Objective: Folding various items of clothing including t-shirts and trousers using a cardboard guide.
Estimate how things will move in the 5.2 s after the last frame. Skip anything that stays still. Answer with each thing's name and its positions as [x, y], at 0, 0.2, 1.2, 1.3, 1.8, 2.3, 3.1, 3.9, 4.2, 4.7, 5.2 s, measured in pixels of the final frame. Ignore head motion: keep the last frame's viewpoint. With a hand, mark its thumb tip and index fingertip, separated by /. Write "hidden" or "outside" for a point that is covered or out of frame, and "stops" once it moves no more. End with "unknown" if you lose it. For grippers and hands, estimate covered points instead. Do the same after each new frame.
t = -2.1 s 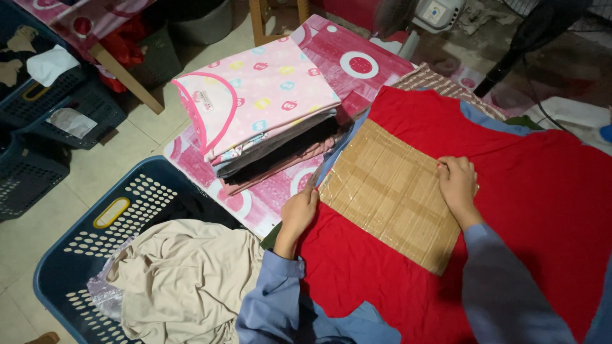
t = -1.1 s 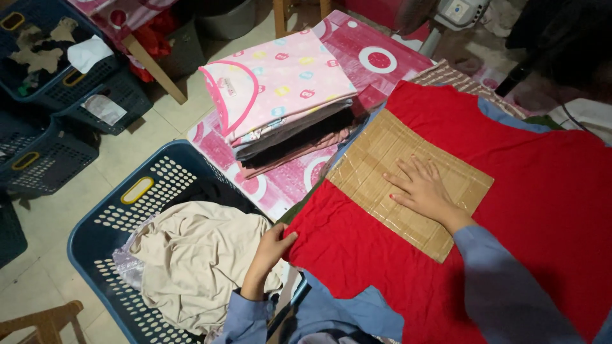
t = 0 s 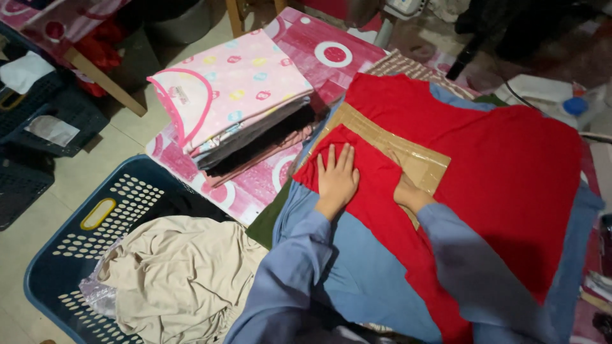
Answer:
red t-shirt: [469, 186] [461, 188] [441, 194] [441, 193] [441, 192] [457, 174] [431, 202] [418, 205] [445, 188] [447, 199] [429, 200]
left hand: [358, 171]/[353, 147] [358, 165]/[351, 142] [349, 168]/[343, 144] [349, 167]/[343, 144] [350, 167]/[343, 143] [351, 167]/[343, 143] [352, 166]/[344, 142] [352, 165]/[343, 142] [354, 172]/[348, 151] [347, 151]/[345, 136] [376, 160]/[381, 138]
right hand: [373, 186]/[365, 164] [373, 185]/[367, 161] [533, 265]/[518, 263] [532, 266]/[515, 266] [528, 278]/[538, 272] [383, 155]/[381, 153] [416, 101]/[429, 92] [401, 96]/[397, 76] [366, 184]/[352, 176] [355, 201]/[347, 190] [529, 155]/[550, 150]

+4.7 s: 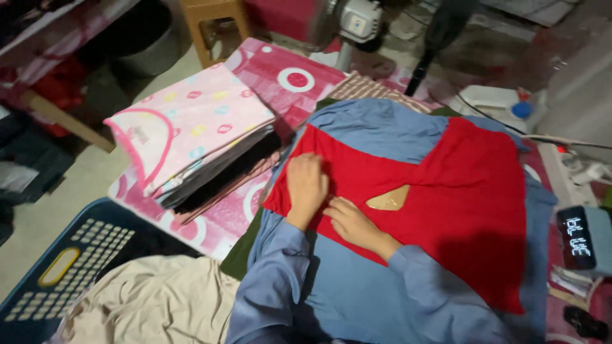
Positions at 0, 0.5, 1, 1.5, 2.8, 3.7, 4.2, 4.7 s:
red t-shirt: [421, 210] [407, 211] [409, 211] [388, 214] [390, 219] [385, 211] stops
cardboard folding guide: [389, 199] [389, 199] [389, 199] [389, 199] [389, 199] [304, 176] [274, 168] [275, 164]
left hand: [321, 173]/[317, 159] [349, 178]/[352, 157] [367, 189]/[371, 174] [363, 199]/[373, 184] [333, 233]/[337, 220] [269, 179]/[269, 181] stops
right hand: [333, 222]/[324, 212] [491, 160]/[508, 154] [527, 152]/[525, 139] [517, 284]/[514, 274] [446, 231]/[448, 221] [359, 209]/[355, 186] stops

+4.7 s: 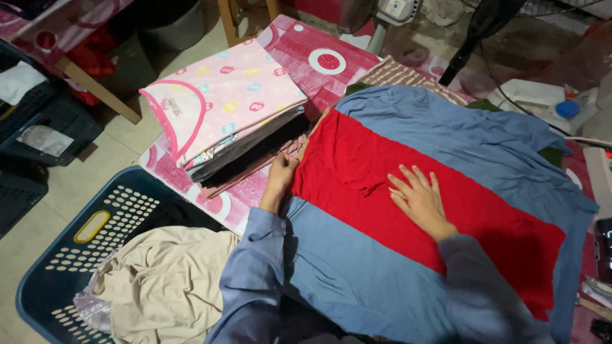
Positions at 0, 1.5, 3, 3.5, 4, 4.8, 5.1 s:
red t-shirt: [416, 203] [429, 185] [425, 195] [425, 199] [417, 198] [417, 198] [411, 196]
cardboard folding guide: [306, 145] [310, 143] [325, 119] stops
left hand: [295, 158]/[294, 160] [288, 184]/[288, 178] [341, 182]/[342, 167] [339, 159]/[341, 143] [388, 182]/[390, 173] [401, 200]/[410, 193] [407, 219]/[407, 198]
right hand: [391, 196]/[389, 175] [336, 109]/[332, 106] [355, 153]/[356, 147] [343, 172]/[344, 164] [335, 208]/[337, 184] [468, 244]/[480, 236] [538, 270]/[546, 273]

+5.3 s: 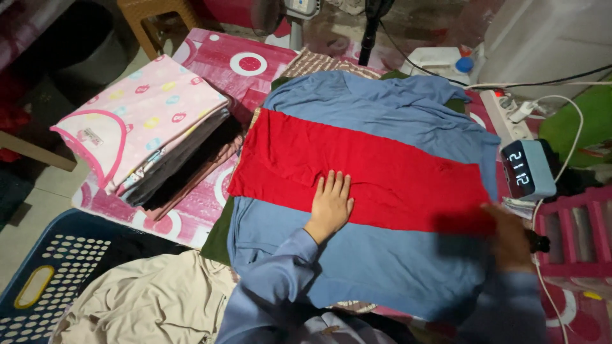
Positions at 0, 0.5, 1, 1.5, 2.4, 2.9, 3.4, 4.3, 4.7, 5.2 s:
red t-shirt: [359, 174] [307, 151] [305, 164] [302, 162] [321, 167] [327, 209] [325, 213] [321, 208] [320, 210] [293, 246]
cardboard folding guide: [254, 118] [254, 118] [254, 118] [254, 118] [273, 113] [306, 143] [308, 144] [301, 139] [306, 140] [250, 248]
left hand: [352, 199]/[347, 175] [335, 192]/[347, 177] [356, 191]/[354, 176] [340, 215]/[339, 203] [266, 179]/[254, 178] [270, 195]/[265, 199] [262, 194]/[263, 197] [263, 199]/[263, 203] [272, 192]/[267, 189] [253, 197]/[282, 209]
right hand: [491, 213]/[494, 202] [300, 115]/[300, 110] [343, 172]/[349, 155] [414, 167]/[424, 153] [374, 154]/[374, 143] [378, 186]/[379, 183] [329, 148]/[332, 150] [330, 145]/[331, 151] [325, 140]/[331, 142] [303, 272]/[291, 258]

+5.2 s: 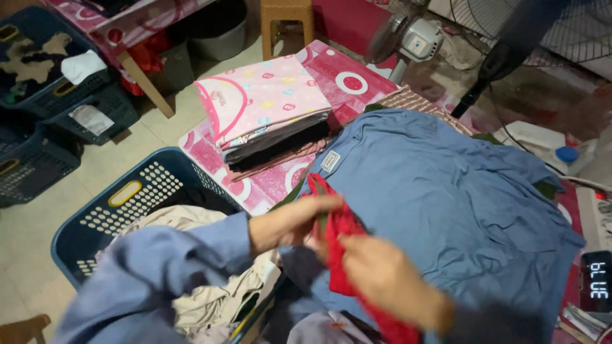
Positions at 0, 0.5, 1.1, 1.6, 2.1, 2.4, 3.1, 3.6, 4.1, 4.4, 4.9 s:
red t-shirt: [346, 248] [300, 242] [268, 128] [275, 91] [282, 97] [283, 100] [254, 100] stops
cardboard folding guide: [322, 229] [255, 217] [172, 109] [208, 98] [217, 104] [217, 116] [132, 196] [394, 239] [395, 255] stops
blue long-sleeved shirt: [445, 210] [445, 210] [445, 210] [445, 210] [445, 210] [445, 210] [445, 210] [421, 176] [427, 201] [438, 207] [427, 217]
left hand: [332, 191]/[349, 212] [272, 258]/[284, 211] [194, 139]/[202, 117] [225, 107]/[227, 95] [223, 108]/[221, 106] [207, 111]/[207, 114] [108, 171]/[116, 168] [307, 180]/[301, 168] [293, 181]/[288, 180] [306, 176]/[301, 162] [386, 126]/[384, 113]
right hand: [354, 272]/[349, 255] [356, 218]/[334, 216] [318, 88]/[308, 90] [313, 71]/[319, 60] [323, 75]/[322, 78] [328, 79]/[327, 80] [303, 93]/[295, 79] [398, 181]/[401, 182] [347, 122]/[349, 127] [400, 174]/[403, 168] [526, 258]/[518, 272]

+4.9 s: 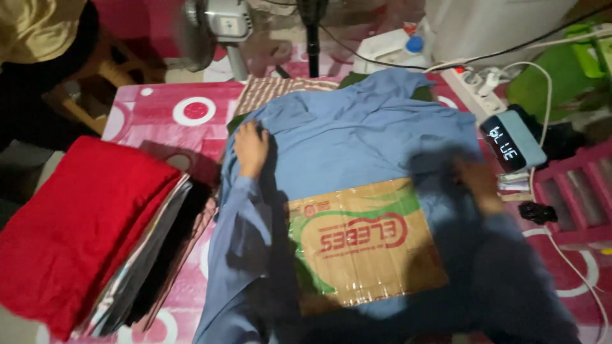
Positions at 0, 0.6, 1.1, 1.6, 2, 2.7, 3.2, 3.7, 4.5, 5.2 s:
blue long-sleeved shirt: [359, 172] [351, 171] [366, 173] [340, 185] [346, 177] [354, 177] [341, 175] [327, 168] [337, 173] [324, 180]
left hand: [267, 132]/[256, 121] [245, 110]/[239, 112] [396, 118]/[400, 108] [437, 141]/[443, 122] [434, 137]/[439, 117] [268, 236]/[259, 214] [231, 267]/[220, 269] [216, 265]/[209, 269] [213, 281]/[209, 276] [236, 279]/[229, 277]
right hand: [452, 163]/[452, 177] [452, 99]/[459, 98] [453, 174]/[457, 168] [520, 293]/[516, 286] [422, 240]/[425, 224] [457, 174]/[460, 160] [243, 170]/[236, 163] [238, 163]/[232, 152] [300, 191]/[304, 186] [245, 140]/[238, 137]

